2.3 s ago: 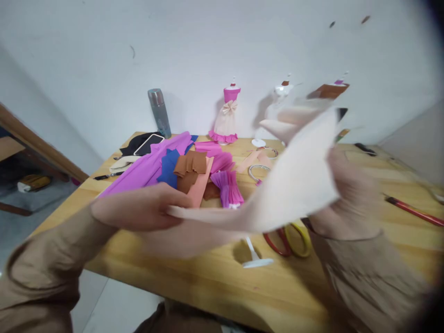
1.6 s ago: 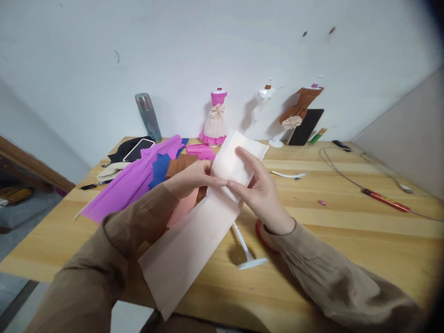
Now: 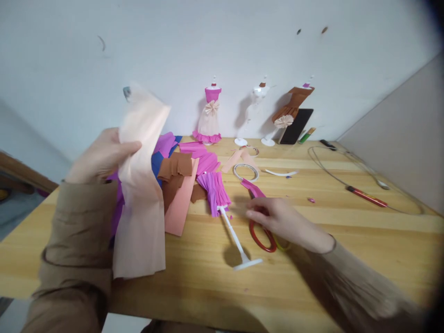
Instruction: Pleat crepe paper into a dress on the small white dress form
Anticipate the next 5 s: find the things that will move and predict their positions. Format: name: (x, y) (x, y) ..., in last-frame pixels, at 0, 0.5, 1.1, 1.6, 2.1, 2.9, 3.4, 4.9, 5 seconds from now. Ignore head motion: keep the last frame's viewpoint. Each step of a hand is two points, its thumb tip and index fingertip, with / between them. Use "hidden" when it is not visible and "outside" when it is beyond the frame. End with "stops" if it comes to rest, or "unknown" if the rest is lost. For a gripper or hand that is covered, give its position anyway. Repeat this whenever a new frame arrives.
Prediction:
cream crepe paper sheet: (141, 185) (154, 184) stops
small white dress form with magenta pleated paper: (217, 194) (218, 193) (221, 188) (220, 187) (212, 193) (210, 191) (175, 157) hidden (215, 198)
narrow peach crepe paper strip: (237, 159) (237, 159) (237, 159) (237, 159) (237, 159) (237, 159) (237, 159) (243, 167) (244, 169)
left hand: (147, 149)/(147, 147) (195, 174)/(194, 180) (213, 188)/(210, 191) (211, 177)/(216, 187) unknown
right hand: (245, 213)/(245, 218) (223, 219)/(238, 224) (228, 215)/(242, 225) (227, 215)/(239, 227) (219, 224)/(223, 232) (215, 230)/(226, 241) (256, 166)/(252, 164) (258, 170)/(255, 170) (260, 170)/(255, 172)

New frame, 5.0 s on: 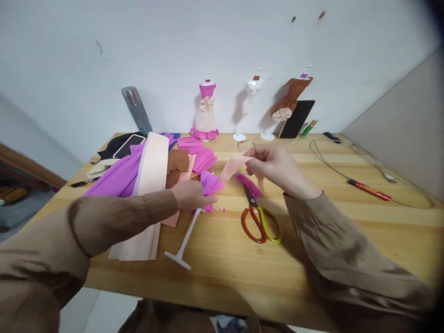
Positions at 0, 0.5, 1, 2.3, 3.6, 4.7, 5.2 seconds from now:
narrow peach crepe paper strip: (236, 164) (231, 169) (234, 167) (239, 154) (234, 150) (236, 143) (230, 139)
left hand: (216, 199)/(202, 190) (234, 169)/(231, 169) (214, 168)/(211, 171) (207, 166)/(200, 170) (195, 160)/(193, 163) (189, 153)/(186, 151) (182, 142)/(183, 141)
right hand: (249, 164)/(244, 165) (239, 168)/(240, 167) (246, 167)/(258, 168) (277, 140)/(277, 142) (274, 141)/(280, 147) (285, 128)/(293, 130) (275, 133)/(282, 135)

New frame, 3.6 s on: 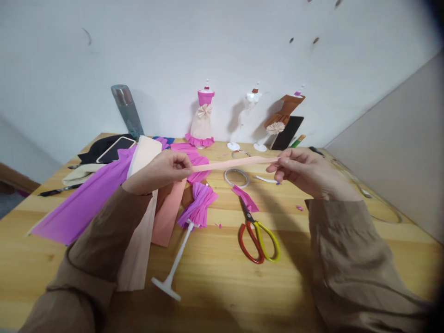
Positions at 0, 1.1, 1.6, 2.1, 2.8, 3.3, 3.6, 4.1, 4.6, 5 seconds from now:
narrow peach crepe paper strip: (234, 164) (237, 157) (230, 151) (244, 163) (234, 170) (230, 170) (229, 169) (228, 170) (227, 175) (232, 176)
long brown crepe paper piece: (173, 171) (173, 171) (173, 171) (173, 171) (170, 159) (169, 168) (173, 170) (169, 159) (182, 167) (217, 181)
left hand: (193, 174)/(191, 177) (186, 164)/(183, 163) (179, 152)/(180, 151) (170, 166)/(168, 172) (170, 152)/(161, 155) (161, 158)/(158, 160) (184, 178)/(171, 177) (171, 171)/(171, 168) (190, 169)/(191, 167) (214, 183)/(212, 176)
right hand: (277, 159)/(280, 164) (288, 147)/(295, 148) (278, 150)/(282, 152) (266, 156)/(270, 153) (241, 173)/(240, 171) (238, 176)/(237, 175) (236, 178)/(234, 178) (235, 180)/(233, 179) (227, 184)/(223, 178) (222, 183)/(225, 188)

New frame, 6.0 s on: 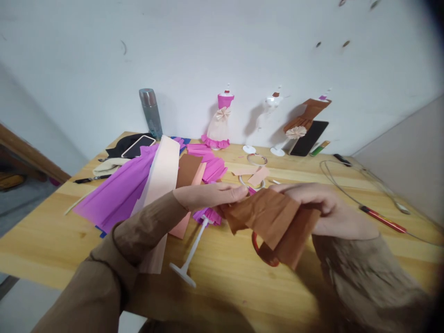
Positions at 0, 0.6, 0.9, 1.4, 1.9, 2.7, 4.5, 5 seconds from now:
long brown crepe paper piece: (274, 222) (251, 212) (242, 207) (270, 225) (312, 252) (242, 278) (233, 252) (256, 252)
small magenta crepe paper scrap: (252, 191) (252, 191) (252, 191) (252, 191) (252, 191) (262, 199) (216, 166) hidden
left hand: (251, 192)/(248, 208) (235, 184)/(242, 164) (242, 195)/(249, 168) (223, 187)/(223, 188) (234, 170)/(231, 188) (215, 229)/(211, 232) (219, 200)/(217, 207) (242, 187)/(239, 164)
right hand: (306, 230)/(283, 226) (277, 232)/(238, 220) (254, 194)/(249, 196) unknown

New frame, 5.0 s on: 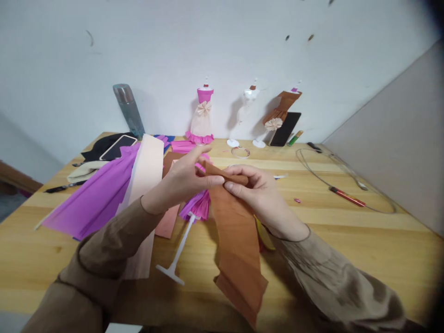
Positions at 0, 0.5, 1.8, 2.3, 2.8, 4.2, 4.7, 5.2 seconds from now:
long brown crepe paper piece: (237, 242) (230, 239) (239, 229) (246, 234) (239, 243) (223, 239) stops
thin white tape backing strip: (279, 177) (232, 171) hidden hidden hidden hidden hidden hidden
left hand: (221, 180)/(218, 158) (224, 182)/(223, 178) (236, 173)/(236, 166) (234, 178)/(232, 174) (230, 186)/(238, 181) (221, 169)/(225, 168) (221, 173)/(228, 171) (225, 174)/(229, 168)
right hand: (221, 185)/(220, 178) (243, 163)/(236, 164) (400, 316)/(401, 303) unknown

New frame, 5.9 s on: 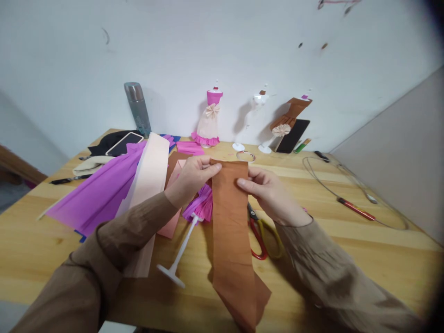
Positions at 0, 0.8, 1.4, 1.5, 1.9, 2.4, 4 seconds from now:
long brown crepe paper piece: (232, 242) (234, 239) (231, 247) (233, 247) (232, 240) (235, 247) (241, 240)
left hand: (232, 166)/(226, 169) (234, 180)/(234, 165) (232, 182)/(229, 174) (231, 183)/(230, 172) (234, 180)/(228, 175) (226, 180)/(244, 179) unknown
right hand: (236, 180)/(234, 179) (236, 176)/(237, 179) (239, 176)/(240, 172) (240, 177)/(241, 173) (234, 185)/(231, 166) (247, 177)/(244, 176) (240, 171)/(244, 179)

